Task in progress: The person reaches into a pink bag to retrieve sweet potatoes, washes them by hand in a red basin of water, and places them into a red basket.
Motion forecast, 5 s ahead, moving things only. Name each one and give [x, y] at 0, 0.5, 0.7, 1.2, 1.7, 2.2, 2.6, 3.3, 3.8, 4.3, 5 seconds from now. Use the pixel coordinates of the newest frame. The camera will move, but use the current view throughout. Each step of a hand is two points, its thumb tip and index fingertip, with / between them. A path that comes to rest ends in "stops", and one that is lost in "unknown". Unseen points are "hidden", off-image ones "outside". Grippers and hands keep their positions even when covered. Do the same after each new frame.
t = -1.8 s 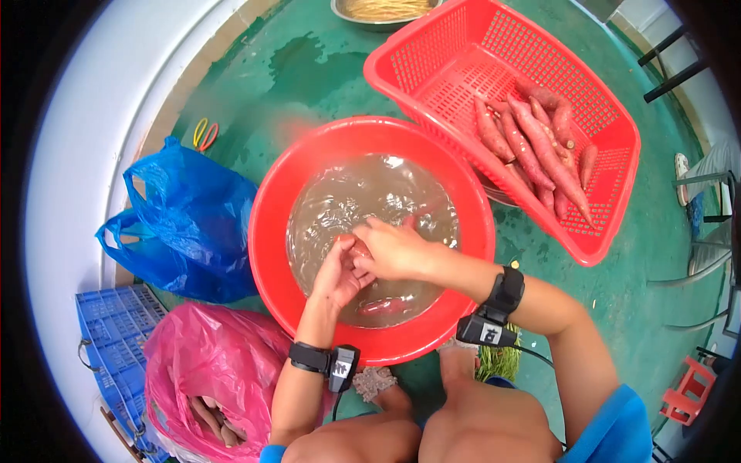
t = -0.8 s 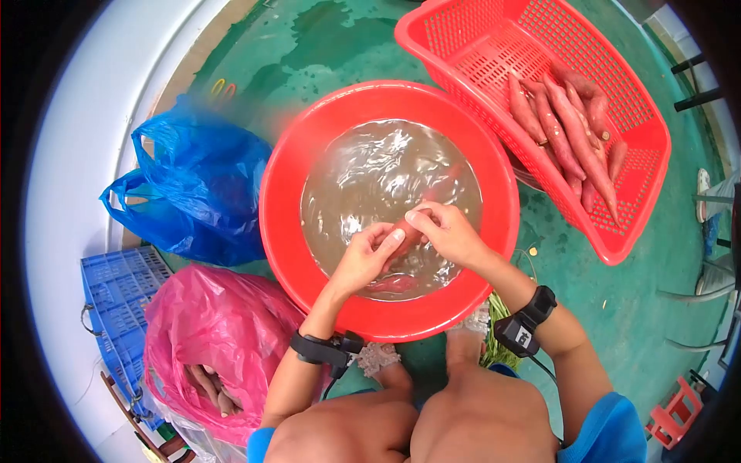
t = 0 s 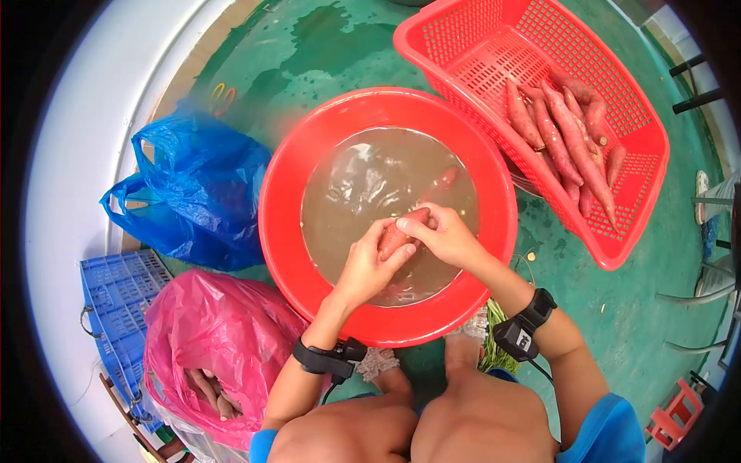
plump red sweet potato: [401, 231] [402, 232] [401, 231] [403, 233] [404, 233] [399, 231] [397, 235] [395, 229] [391, 256] [395, 240] [391, 231]
left hand: [412, 247]/[398, 223] [413, 248]/[400, 225] [412, 247]/[397, 226] [412, 251]/[397, 230] [413, 258]/[396, 229] [407, 248]/[392, 228] [408, 248]/[392, 224] [403, 244]/[381, 225] [386, 267]/[377, 248] [390, 260]/[388, 241] [424, 267]/[416, 262]
right hand: [403, 224]/[405, 224] [402, 226]/[406, 223] [402, 232]/[407, 216] [400, 237]/[406, 223] [397, 235]/[413, 226] [393, 229]/[411, 220] [408, 208]/[414, 213] [408, 207]/[409, 210] [422, 251]/[432, 229] [406, 271]/[411, 269] [378, 243]/[382, 226]

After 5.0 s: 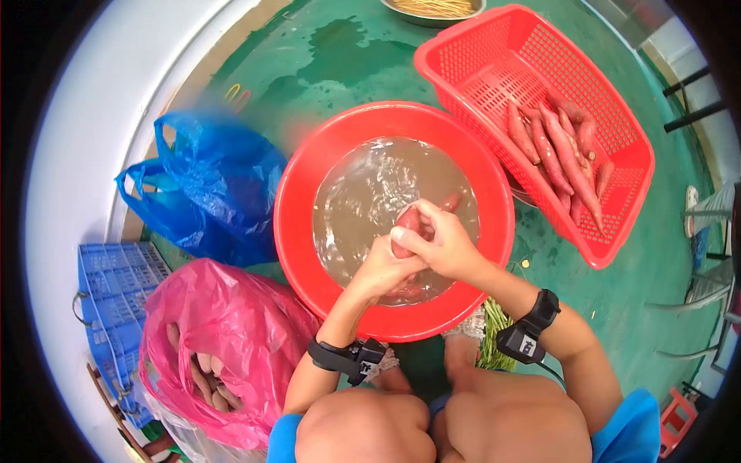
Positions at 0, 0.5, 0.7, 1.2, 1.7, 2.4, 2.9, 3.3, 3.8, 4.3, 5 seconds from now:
plump red sweet potato: [406, 227] [378, 237] [369, 245] [360, 251] [360, 249] [390, 213] [377, 223] [362, 234] [368, 244] [374, 249] [373, 248]
left hand: [435, 259]/[426, 257] [401, 264]/[394, 249] [394, 256]/[387, 252] [349, 234]/[370, 241] [353, 234]/[361, 238] [362, 239]/[362, 235] [344, 235]/[348, 240] [352, 222]/[357, 232] [328, 224]/[354, 245] [337, 216]/[364, 236] [340, 216]/[357, 241]
right hand: [395, 236]/[397, 223] [362, 245]/[376, 234] [357, 210]/[365, 223] [368, 210]/[365, 218] [407, 170]/[410, 168] [400, 178]/[406, 171] [385, 222]/[387, 200] [359, 246]/[360, 226] [375, 216]/[368, 244] [376, 220]/[372, 265] [373, 225]/[386, 268]

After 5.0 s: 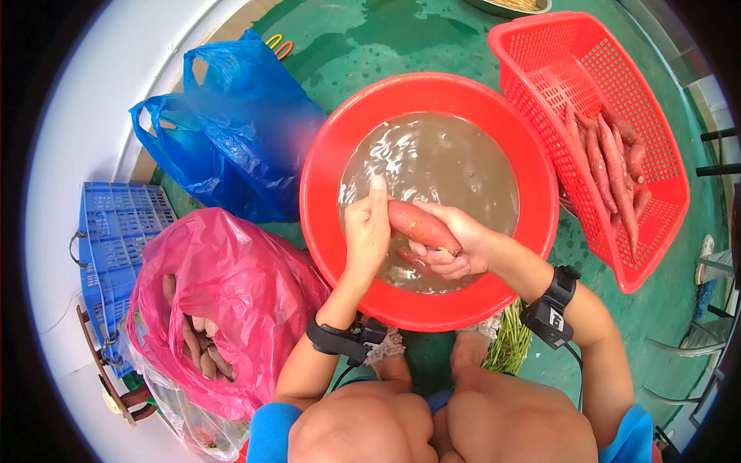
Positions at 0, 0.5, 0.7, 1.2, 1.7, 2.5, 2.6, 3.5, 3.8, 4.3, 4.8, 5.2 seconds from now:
plump red sweet potato: [420, 226] [418, 221] [404, 209] [413, 206] [389, 194] [402, 181] [402, 179] [390, 175] [397, 169] [400, 172] [410, 180] [419, 182]
left hand: [385, 183]/[398, 215] [378, 178]/[397, 211] [356, 176]/[378, 211] [398, 184]/[405, 195] [373, 188]/[394, 193] [386, 183]/[407, 190] [386, 182]/[407, 187] [381, 180]/[395, 181] [408, 190]/[353, 155] [399, 194]/[336, 148] [407, 185]/[415, 176] [386, 179]/[407, 172]
right hand: [419, 201]/[427, 251] [420, 193]/[411, 239] [412, 211]/[408, 214] [436, 190]/[428, 217] [459, 149]/[466, 148] [411, 204]/[408, 192] [410, 203]/[411, 196] [457, 153]/[464, 134] [424, 212]/[409, 175] [442, 128]/[441, 140] [430, 156]/[422, 163] [417, 189]/[424, 175]

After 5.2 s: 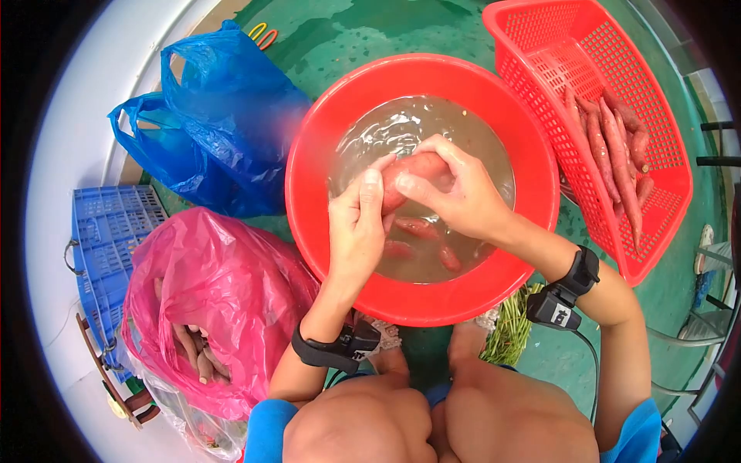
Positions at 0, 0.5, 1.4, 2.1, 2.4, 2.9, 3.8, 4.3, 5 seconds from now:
plump red sweet potato: [409, 174] [411, 182] [379, 183] [393, 173] [400, 180] [400, 182] [382, 188] stops
left hand: [373, 170]/[397, 162] [380, 166]/[414, 170] [370, 182]/[383, 176] [396, 194]/[386, 166] [411, 205]/[396, 166] [418, 210]/[398, 168] [402, 212]/[379, 176] [399, 212]/[352, 170] [387, 185]/[385, 184]
right hand: [407, 181]/[415, 164] [444, 139]/[429, 164] [418, 141]/[419, 149] [380, 192]/[386, 141] [391, 155]/[397, 134] [392, 147]/[399, 141] [400, 154]/[391, 162] [410, 156]/[401, 166] [413, 156]/[394, 159]

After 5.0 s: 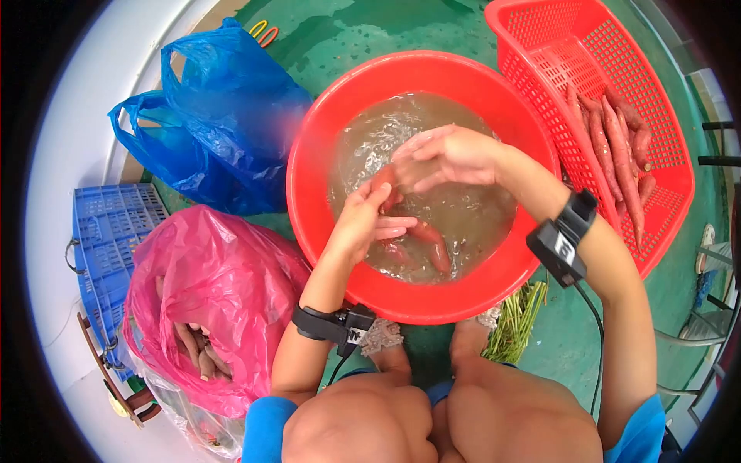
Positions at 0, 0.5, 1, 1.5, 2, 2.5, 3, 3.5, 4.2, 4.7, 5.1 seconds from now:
plump red sweet potato: [383, 185] [403, 183] [412, 184] [633, 156] [624, 174] [614, 194] stops
long bent red sweet potato: [430, 236] [430, 236] [430, 236] [430, 236] [423, 231] [443, 196] [485, 218] [460, 228] [462, 189] [459, 179] [468, 168]
left hand: [389, 182]/[387, 181] [361, 171]/[391, 191] [368, 155]/[384, 196] [413, 226]/[409, 188] [406, 243]/[400, 230] [451, 203]/[431, 212] [461, 231]/[472, 194] [477, 263]/[455, 259] [431, 168]/[453, 208] [432, 167]/[457, 195] [448, 177]/[453, 162]
right hand: [416, 153]/[397, 156] [420, 195]/[406, 169] [430, 191]/[442, 180] [648, 168]/[645, 158] [599, 209]/[602, 185] [479, 219]/[482, 198] [481, 249]/[477, 248] [472, 218]/[472, 201] [498, 151]/[482, 169] [493, 152]/[479, 142] [498, 152]/[491, 141]

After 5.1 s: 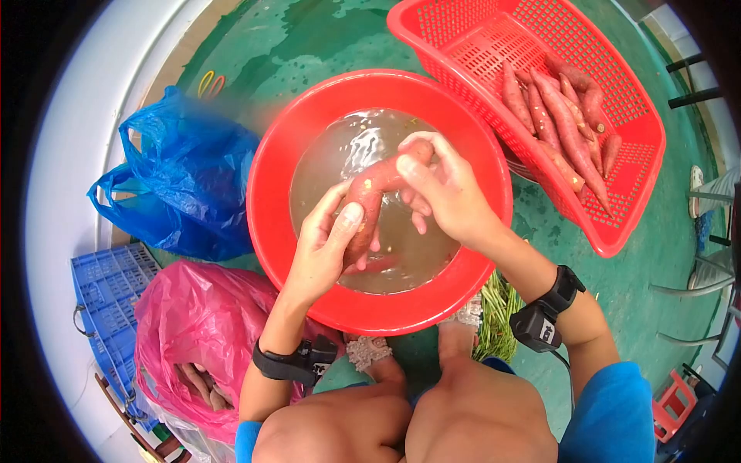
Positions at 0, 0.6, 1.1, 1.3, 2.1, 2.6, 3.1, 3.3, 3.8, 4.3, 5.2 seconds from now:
long bent red sweet potato: [369, 189] [370, 192] [355, 217] [353, 212] [368, 202] [383, 205] [377, 209] [382, 209] [370, 204] [376, 204] [382, 200]
left hand: [356, 201]/[370, 182] [371, 204]/[372, 195] [367, 213]/[360, 213] [366, 212]/[355, 209] [387, 226]/[371, 194] [402, 237]/[388, 200] [392, 243]/[383, 201] [393, 238]/[387, 198] [379, 237]/[375, 201] [382, 233]/[377, 201] [367, 222]/[369, 189]
right hand: [401, 163]/[402, 152] [399, 128]/[391, 156] [362, 170]/[357, 181] [365, 160]/[370, 165] [353, 200]/[356, 173] [363, 174]/[373, 177] [374, 181]/[375, 179] [378, 162]/[382, 174] [377, 175]/[378, 177] [370, 171]/[393, 180] [395, 142]/[398, 167]

